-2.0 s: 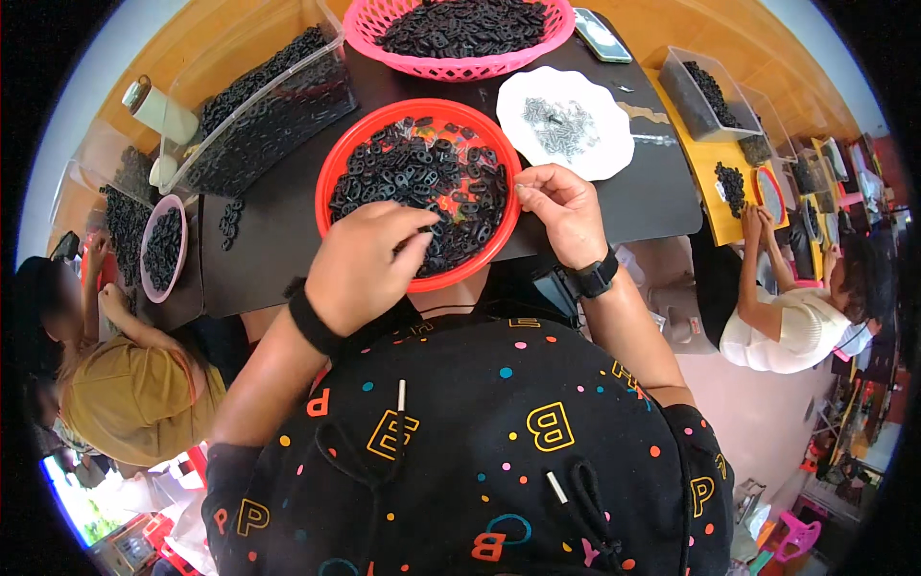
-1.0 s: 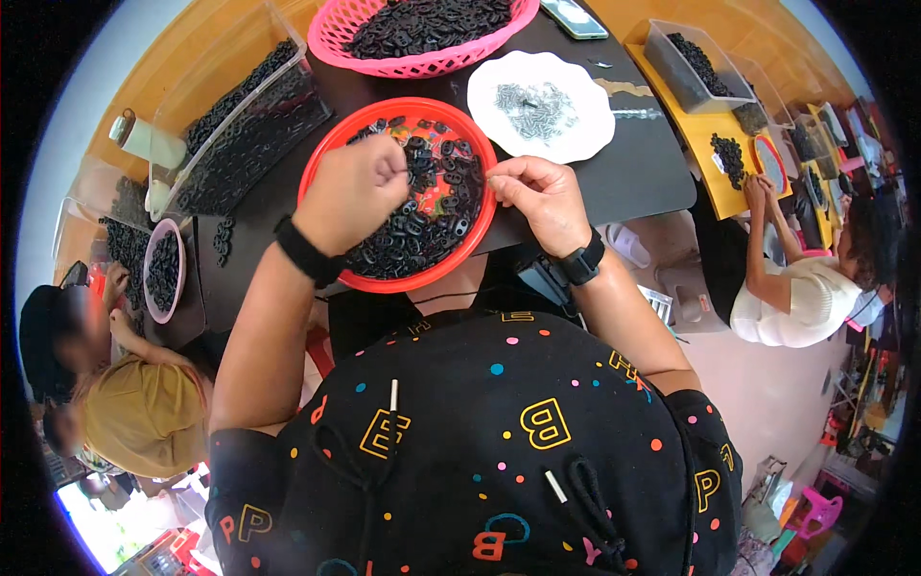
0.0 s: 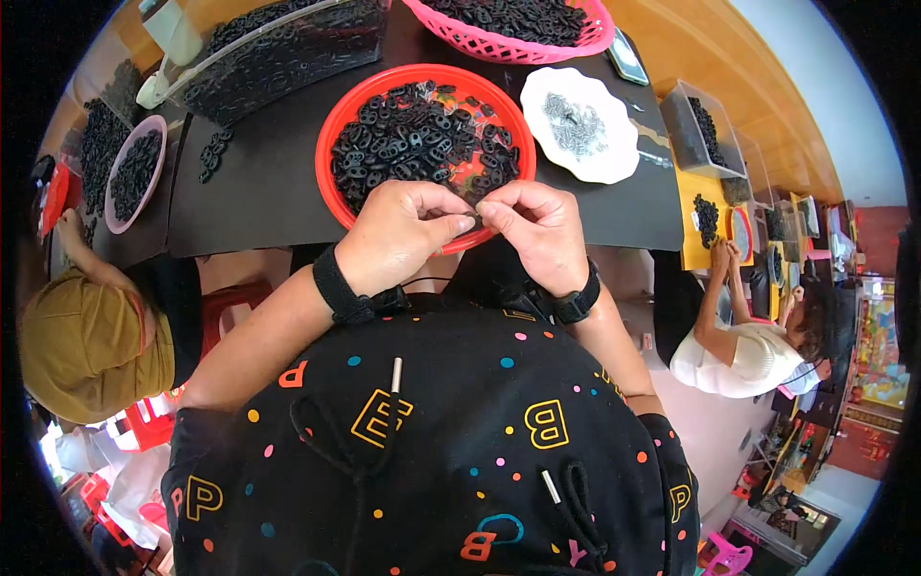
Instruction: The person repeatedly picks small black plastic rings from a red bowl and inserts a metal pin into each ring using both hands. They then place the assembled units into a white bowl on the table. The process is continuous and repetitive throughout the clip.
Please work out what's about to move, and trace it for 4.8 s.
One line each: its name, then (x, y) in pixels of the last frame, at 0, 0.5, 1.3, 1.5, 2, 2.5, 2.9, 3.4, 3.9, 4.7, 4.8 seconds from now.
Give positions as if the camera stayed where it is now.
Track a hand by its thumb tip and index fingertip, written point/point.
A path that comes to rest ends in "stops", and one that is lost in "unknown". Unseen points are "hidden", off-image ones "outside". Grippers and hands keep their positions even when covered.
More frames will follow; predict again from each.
small black plastic insert: (476, 220) (476, 220) (477, 224) (477, 218) (476, 200) (479, 202) (506, 193) (498, 194) (489, 208) stops
black oval plastic ring: hidden hidden hidden hidden hidden hidden (372, 128) (403, 148) (458, 182) (471, 182) (471, 182)
small metal pin: hidden hidden hidden hidden (474, 185) (478, 189) (506, 180) (502, 184) (487, 198) stops
left hand: (467, 221)/(469, 220) (466, 222)/(468, 223) (466, 217)/(470, 228) (469, 224)/(470, 236) (462, 191)/(468, 192) (465, 203)/(473, 204) (377, 142)/(375, 118) (410, 157)/(408, 145) (449, 177)/(465, 174) (455, 175)/(460, 170) (457, 175)/(461, 171)
right hand: (485, 208)/(481, 210) (483, 211)/(482, 212) (481, 209)/(492, 218) (484, 211)/(493, 221) (488, 207)/(488, 203) (485, 210)/(484, 207) (518, 194)/(511, 193) (507, 200)/(508, 196) (494, 215)/(494, 207) (501, 202)/(494, 204) (505, 199)/(496, 201)

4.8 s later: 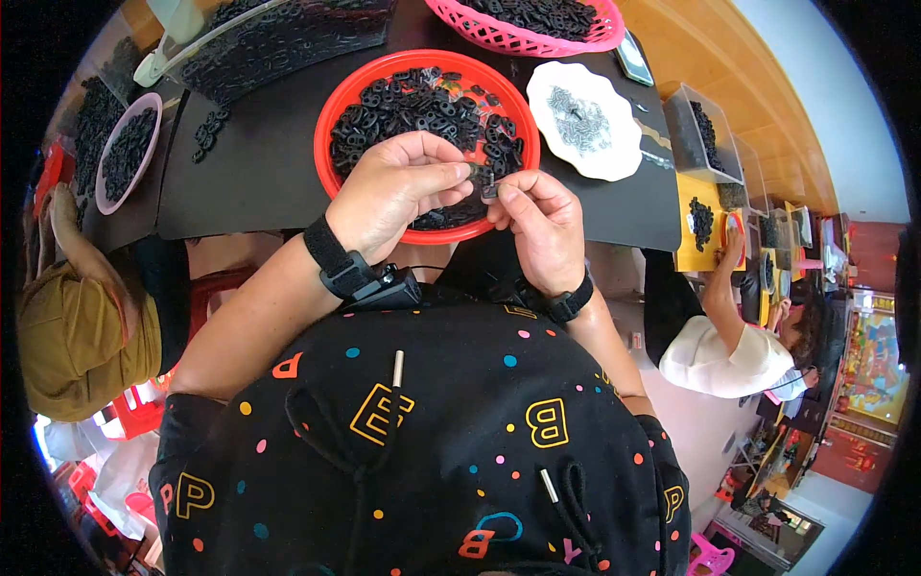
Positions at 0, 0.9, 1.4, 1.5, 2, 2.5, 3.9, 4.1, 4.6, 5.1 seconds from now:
black oval plastic ring: (473, 170) (484, 168) (478, 170) (479, 169) (482, 171) (488, 178) (480, 195) (491, 189) (489, 189) (492, 198)
left hand: (459, 163)/(464, 158) (471, 160)/(477, 157) (463, 159)/(471, 158) (463, 158)/(472, 157) (476, 164)/(478, 161) (480, 173)/(482, 170) (471, 186)/(477, 182) (476, 188)/(480, 186) (480, 196)/(479, 207) (477, 201)/(475, 215)
right hand: (506, 189)/(497, 191) (500, 191)/(493, 196) (499, 191)/(492, 196) (498, 192)/(492, 197) (499, 190)/(493, 196) (500, 188)/(495, 192) (475, 214)/(484, 182) (483, 208)/(493, 179) (486, 213)/(495, 174) (486, 219)/(492, 181)

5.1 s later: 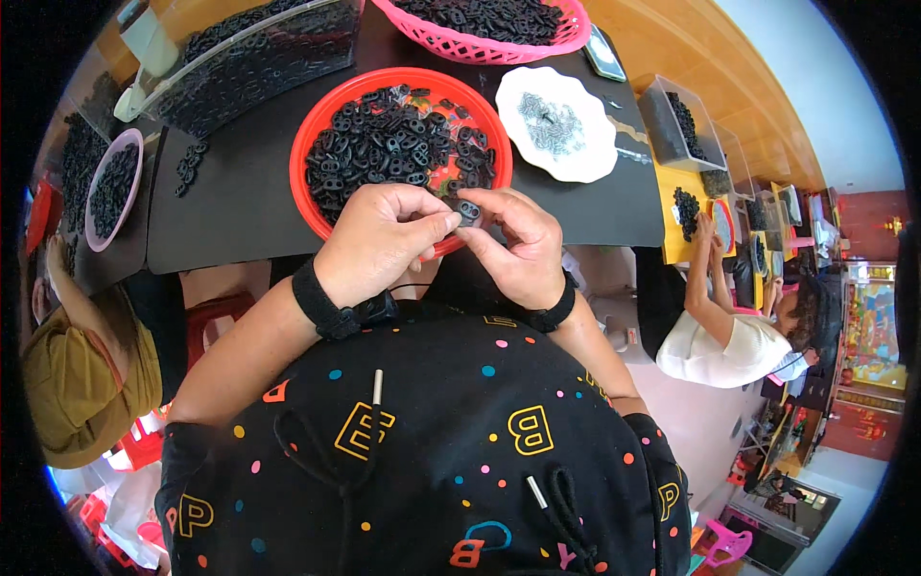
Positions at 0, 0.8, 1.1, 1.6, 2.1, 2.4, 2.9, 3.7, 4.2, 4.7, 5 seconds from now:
small black plastic insert: hidden hidden hidden hidden hidden hidden hidden hidden hidden (405, 186) (380, 163)
left hand: (451, 217)/(451, 230) (456, 214)/(455, 230) (461, 207)/(460, 224) (459, 210)/(455, 230) (456, 215)/(455, 231) (458, 207)/(459, 224) (423, 205)/(420, 194) (411, 222)/(415, 207) (406, 217)/(412, 199) (399, 195)/(401, 183) (378, 173)/(378, 157)
right hand: (462, 233)/(465, 195) (462, 238)/(466, 203) (462, 235)/(465, 201) (461, 235)/(464, 210) (463, 230)/(464, 211) (461, 227)/(463, 199) (477, 195)/(473, 174) (457, 203)/(457, 196) (461, 209)/(456, 207) (439, 216)/(435, 212) (460, 184)/(459, 180)

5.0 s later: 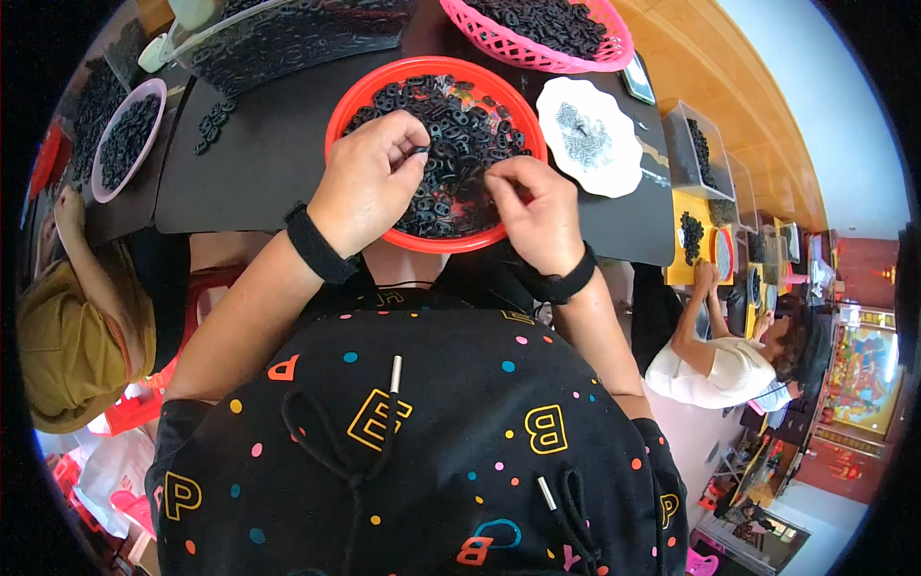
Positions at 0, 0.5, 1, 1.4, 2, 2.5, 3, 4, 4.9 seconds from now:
small black plastic insert: (422, 150) hidden hidden hidden (448, 177) (460, 189) (466, 195) (450, 176) (446, 158)
small metal pin: hidden hidden hidden hidden (474, 173) (474, 188) (471, 192) (456, 169) (452, 151)
left hand: (418, 159)/(421, 143) (473, 196)/(469, 190) (439, 170)/(437, 168) (431, 173)/(438, 160) (442, 186)/(452, 171) (455, 195)/(462, 180) (457, 200)/(464, 188) (447, 175)/(459, 163) (440, 159)/(443, 160)
right hand: (496, 182)/(495, 177) (482, 202)/(483, 181) (460, 218)/(464, 217) (459, 208)/(465, 205) (486, 185)/(479, 175) (482, 192)/(478, 188) (479, 193)/(478, 195) (502, 163)/(503, 157) (475, 178)/(475, 170)

